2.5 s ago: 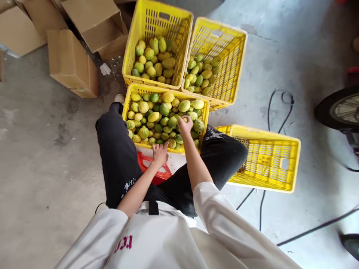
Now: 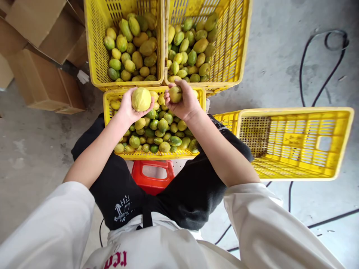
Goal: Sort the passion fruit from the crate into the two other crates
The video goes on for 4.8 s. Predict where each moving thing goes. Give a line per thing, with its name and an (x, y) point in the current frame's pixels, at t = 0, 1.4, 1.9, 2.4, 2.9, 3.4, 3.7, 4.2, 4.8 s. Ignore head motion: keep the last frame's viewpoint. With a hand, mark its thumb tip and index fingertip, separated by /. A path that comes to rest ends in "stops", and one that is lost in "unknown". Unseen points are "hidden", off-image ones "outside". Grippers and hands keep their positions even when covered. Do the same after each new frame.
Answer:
large yellow-green fruit: (141, 99) (147, 98) (148, 102) (149, 104) (141, 99) (143, 98) (141, 97) (143, 97) (139, 98)
left hand: (138, 80)/(145, 86) (144, 80)/(147, 85) (151, 85)/(152, 86) (148, 87)/(152, 92) (140, 82)/(140, 82) (142, 82)/(142, 83) (138, 82)/(138, 82) (141, 80)/(144, 81) (133, 81)/(142, 89)
right hand: (163, 72)/(168, 83) (172, 65)/(173, 84) (168, 64)/(169, 84) (166, 69)/(167, 86) (169, 60)/(170, 81) (171, 70)/(175, 85) (162, 74)/(171, 86) (162, 73)/(170, 86) (171, 65)/(171, 87)

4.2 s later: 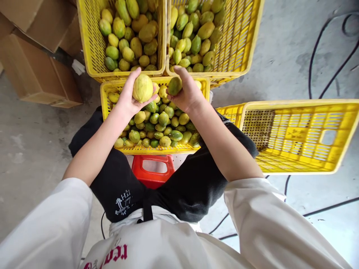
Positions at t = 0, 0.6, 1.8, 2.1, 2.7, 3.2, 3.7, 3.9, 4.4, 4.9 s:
large yellow-green fruit: (142, 88) (138, 89) (148, 93) (147, 88) (148, 89) (145, 88) (146, 90) (144, 89) stops
left hand: (141, 68)/(143, 69) (131, 70)/(141, 79) (150, 77)/(152, 76) (144, 75)/(149, 76) (146, 69)/(149, 72) (138, 72)/(147, 68) (145, 71)/(144, 66) (143, 71)/(142, 67) (143, 69)/(147, 71) (142, 69)/(145, 70)
right hand: (163, 60)/(172, 75) (173, 50)/(174, 76) (169, 70)/(172, 74) (163, 70)/(174, 74) (166, 67)/(173, 74) (172, 63)/(175, 72) (170, 55)/(172, 71) (164, 55)/(174, 67) (165, 58)/(173, 71) (175, 52)/(172, 71)

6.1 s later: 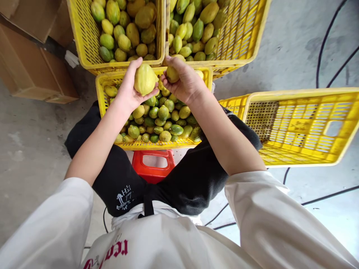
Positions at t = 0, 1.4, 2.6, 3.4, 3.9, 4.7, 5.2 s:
small olive-green fruit: (173, 73) (178, 75) hidden (177, 71) (176, 72) (181, 72) (176, 64)
left hand: (142, 56)/(146, 60) (144, 65)/(145, 66) (139, 63)/(141, 70) (134, 63)/(132, 61) (140, 59)/(142, 66) (143, 61)/(144, 69) (139, 67)/(147, 70)
right hand: (161, 52)/(173, 57) (171, 50)/(178, 61) unknown

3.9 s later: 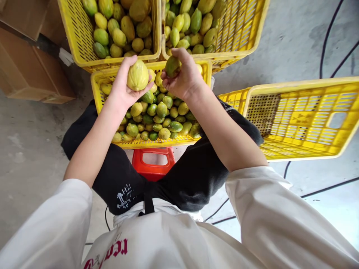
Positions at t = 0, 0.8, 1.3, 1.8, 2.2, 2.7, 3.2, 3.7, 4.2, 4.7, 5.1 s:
small olive-green fruit: (173, 66) (178, 66) (172, 57) (175, 59) (177, 59) (172, 59) (168, 54) (172, 62) (170, 67) (173, 63) (172, 64)
left hand: (135, 54)/(137, 61) (138, 56)/(139, 64) (134, 62)/(142, 65) (138, 55)/(144, 67) (139, 60)/(142, 65) (134, 58)/(140, 61) (134, 61)/(136, 64) (141, 61)/(142, 66) (135, 64)/(141, 64) (137, 57)/(142, 67) (130, 59)/(140, 61)
right hand: (171, 37)/(175, 58) (178, 49)/(177, 57) (176, 34)/(168, 44) (181, 40)/(170, 49) (178, 40)/(168, 52) (166, 40)/(170, 54) (169, 41)/(167, 53) (180, 35)/(166, 58) (165, 45)/(164, 56) (175, 39)/(169, 54) (176, 47)/(165, 60)

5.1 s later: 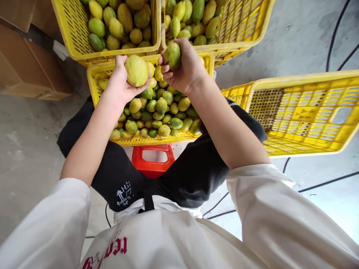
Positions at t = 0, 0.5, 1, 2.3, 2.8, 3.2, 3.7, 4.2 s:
large yellow-green fruit: (136, 70) (136, 70) (136, 66) (131, 65) (125, 63) (124, 27) hidden hidden
small olive-green fruit: (172, 56) (177, 52) (173, 52) (179, 51) hidden hidden hidden hidden
left hand: (127, 51)/(137, 53) (134, 51)/(135, 54) (125, 49)/(136, 51) (122, 43)/(130, 54) (114, 46)/(127, 50) (89, 47)/(124, 34) (94, 28)/(124, 18) (142, 114)/(140, 99)
right hand: (176, 37)/(165, 51) (186, 25)/(167, 49) (176, 26)/(165, 45) (185, 38)/(168, 40) (241, 2)/(209, 27) (223, 30)/(216, 37) (196, 50)/(178, 35) (167, 59)/(158, 61)

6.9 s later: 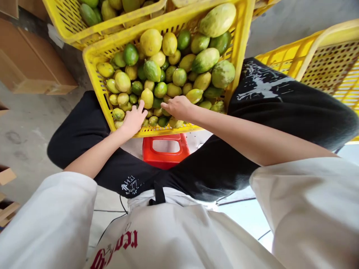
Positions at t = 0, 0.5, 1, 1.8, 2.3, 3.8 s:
oval yellow fruit: (147, 98) (148, 96) (163, 63) (144, 53) (146, 59) (140, 51)
oval green fruit: hidden (160, 83) (184, 32) (184, 42) (183, 42) (177, 37)
left hand: (145, 125)/(146, 114) (154, 104)/(143, 90) (162, 82)/(170, 63) (165, 34)/(164, 42) (154, 43)/(167, 35) (142, 20)/(143, 26)
right hand: (168, 112)/(164, 111) (154, 87)/(152, 89) outside/(177, 4) (180, 19)/(173, 15) (176, 28)/(174, 23) (170, 1)/(166, 22)

